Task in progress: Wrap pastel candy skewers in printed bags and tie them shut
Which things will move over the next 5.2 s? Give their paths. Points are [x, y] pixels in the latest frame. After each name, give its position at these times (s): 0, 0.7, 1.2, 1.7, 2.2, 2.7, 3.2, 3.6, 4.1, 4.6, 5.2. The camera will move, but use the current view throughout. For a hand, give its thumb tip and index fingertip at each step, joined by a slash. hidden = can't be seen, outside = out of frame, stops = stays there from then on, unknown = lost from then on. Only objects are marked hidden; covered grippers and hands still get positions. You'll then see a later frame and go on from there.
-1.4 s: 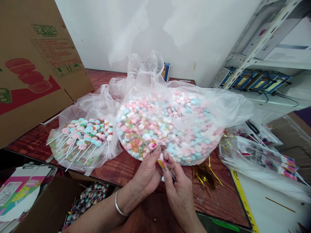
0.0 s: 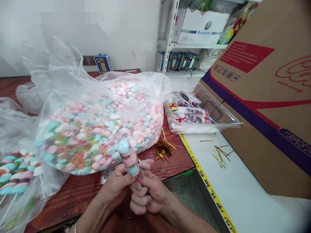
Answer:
pastel candy skewer: [130, 162] [135, 151] [135, 148] [143, 147] [139, 138] [145, 152] [153, 179] [112, 181] hidden hidden hidden
printed clear candy bag: [129, 159] [135, 149] [137, 147] [145, 145] [140, 136] [147, 151] [154, 181] [111, 181] hidden hidden hidden
gold twist tie: hidden hidden [159, 155] [134, 152] [135, 151] [135, 159] [124, 172] [113, 184] hidden hidden hidden
left hand: [138, 173]/[139, 174] [134, 159]/[135, 158] [124, 156]/[131, 152] [132, 158]/[138, 152] [135, 149]/[137, 152] [138, 160]/[146, 148] [136, 173]/[154, 170] [122, 196]/[119, 159] outside/[76, 231] [139, 190]/[147, 184] [142, 193]/[146, 193]
right hand: [137, 171]/[138, 184] [162, 158]/[162, 163] [163, 156]/[163, 162] [138, 156]/[140, 165] [139, 151]/[139, 153] [135, 159]/[134, 160] [143, 171]/[149, 178] [112, 186]/[110, 197] [132, 165]/[130, 162] [138, 162]/[135, 163] [140, 164]/[139, 167]

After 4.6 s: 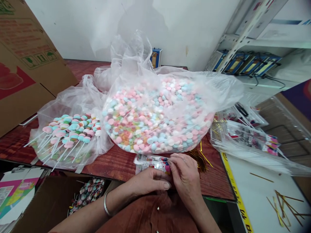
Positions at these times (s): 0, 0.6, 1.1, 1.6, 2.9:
printed clear candy bag: [153, 161] [152, 162] [153, 163] [157, 153] [140, 151]
left hand: [170, 190]/[175, 188] [169, 193]/[172, 195] [169, 196]/[174, 195] [162, 153]/[160, 151] [141, 148]/[142, 150]
right hand: [172, 162]/[168, 161] [170, 164]/[168, 166] [170, 165]/[166, 167] [173, 157]/[174, 146] [154, 160]/[148, 158]

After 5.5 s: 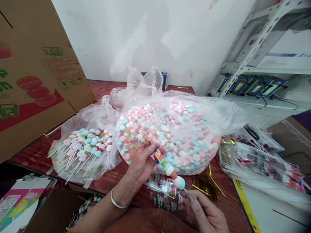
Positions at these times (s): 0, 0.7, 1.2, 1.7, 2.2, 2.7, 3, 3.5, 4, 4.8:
printed clear candy bag: [147, 145] [176, 146] [181, 149] [183, 150] [187, 151] [189, 156] [187, 152] [190, 156] [191, 154] [189, 150]
pastel candy skewer: [173, 175] [186, 170] [191, 172] [191, 170] [193, 167] [193, 168] [193, 170] [196, 170] [196, 169] [191, 159]
left hand: [156, 144]/[156, 143] [183, 145]/[183, 147] [186, 146]/[185, 150] [189, 149]/[189, 150] [200, 158]/[199, 160] [194, 156]/[198, 160] [195, 151]/[193, 154] [197, 153]/[198, 161] [194, 151]/[199, 158] [207, 163]/[209, 169]
right hand: [188, 196]/[179, 194] [200, 191]/[194, 202] [201, 195]/[199, 191] [204, 186]/[197, 198] [203, 187]/[198, 189] [202, 188]/[194, 187] [203, 186]/[195, 195] [205, 186]/[200, 194] [204, 189]/[200, 193] [204, 187]/[194, 186]

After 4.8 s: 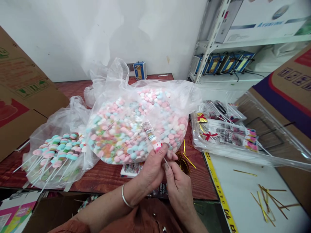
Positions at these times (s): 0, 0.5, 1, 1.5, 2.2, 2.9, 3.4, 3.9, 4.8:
printed clear candy bag: [151, 136] [151, 141] [153, 144] [156, 142] [166, 144] [133, 125] [131, 161] [127, 151] [138, 147]
pastel candy skewer: [155, 144] [154, 146] [156, 149] [158, 148] [167, 148] [134, 131] [130, 166] [127, 155] [139, 149]
printed clear candy bag: [158, 192] [158, 192] [158, 192] [158, 192] [160, 185] [162, 181] [144, 170] [153, 170] hidden
left hand: [166, 144]/[169, 149] [152, 131]/[156, 128] [159, 136]/[163, 139] [161, 138]/[162, 139] [174, 156]/[180, 157] [140, 141]/[139, 147] [132, 175]/[138, 176] [129, 162]/[133, 161] [140, 160]/[148, 156]
right hand: [166, 165]/[161, 167] [170, 169]/[165, 177] [168, 167]/[162, 177] [171, 164]/[165, 174] [174, 164]/[171, 174] [173, 183]/[173, 185] [151, 168]/[152, 169] [144, 175]/[141, 166] [147, 173]/[147, 183]

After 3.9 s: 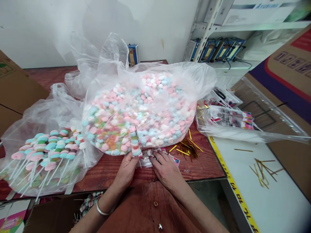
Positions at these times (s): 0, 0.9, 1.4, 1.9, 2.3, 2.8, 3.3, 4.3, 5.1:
printed clear candy bag: [135, 142] [152, 135] [158, 137] [156, 139] [163, 142] [159, 146] [144, 141] [156, 142] [155, 139]
pastel candy skewer: [136, 146] [154, 138] [159, 139] [157, 142] [164, 145] [160, 150] [145, 143] [155, 144] [154, 141]
printed clear candy bag: [163, 158] hidden hidden hidden hidden [174, 157] stops
left hand: [140, 153]/[142, 152] [159, 148]/[165, 144] [169, 148]/[172, 144] [172, 151]/[175, 146] [166, 152]/[171, 152] [170, 165]/[172, 164] [150, 151]/[151, 155] [152, 151]/[152, 158] [151, 149]/[150, 157]
right hand: [154, 164]/[149, 156] [167, 161]/[166, 172] unknown

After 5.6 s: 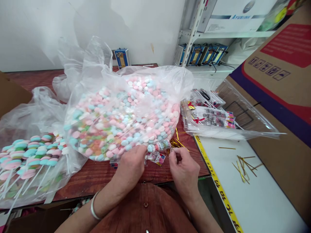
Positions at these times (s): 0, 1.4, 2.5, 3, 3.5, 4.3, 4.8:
printed clear candy bag: [158, 146] [164, 137] [161, 136] [164, 135] [158, 173] [150, 153] hidden
pastel candy skewer: [156, 147] [163, 138] [160, 138] [163, 137] [159, 170] [150, 156] hidden
gold twist tie: [171, 150] [154, 149] [155, 152] [154, 150] [168, 155] [154, 164] hidden
left hand: [143, 152]/[146, 156] [154, 146]/[155, 146] [156, 151]/[159, 150] [155, 149]/[163, 147] [153, 163]/[166, 166] [145, 160]/[155, 158] unknown
right hand: [172, 150]/[170, 156] [155, 149]/[155, 154] [158, 152]/[159, 159] [157, 151]/[156, 153] [169, 156]/[167, 158] [152, 167]/[151, 174] [160, 157]/[160, 159]

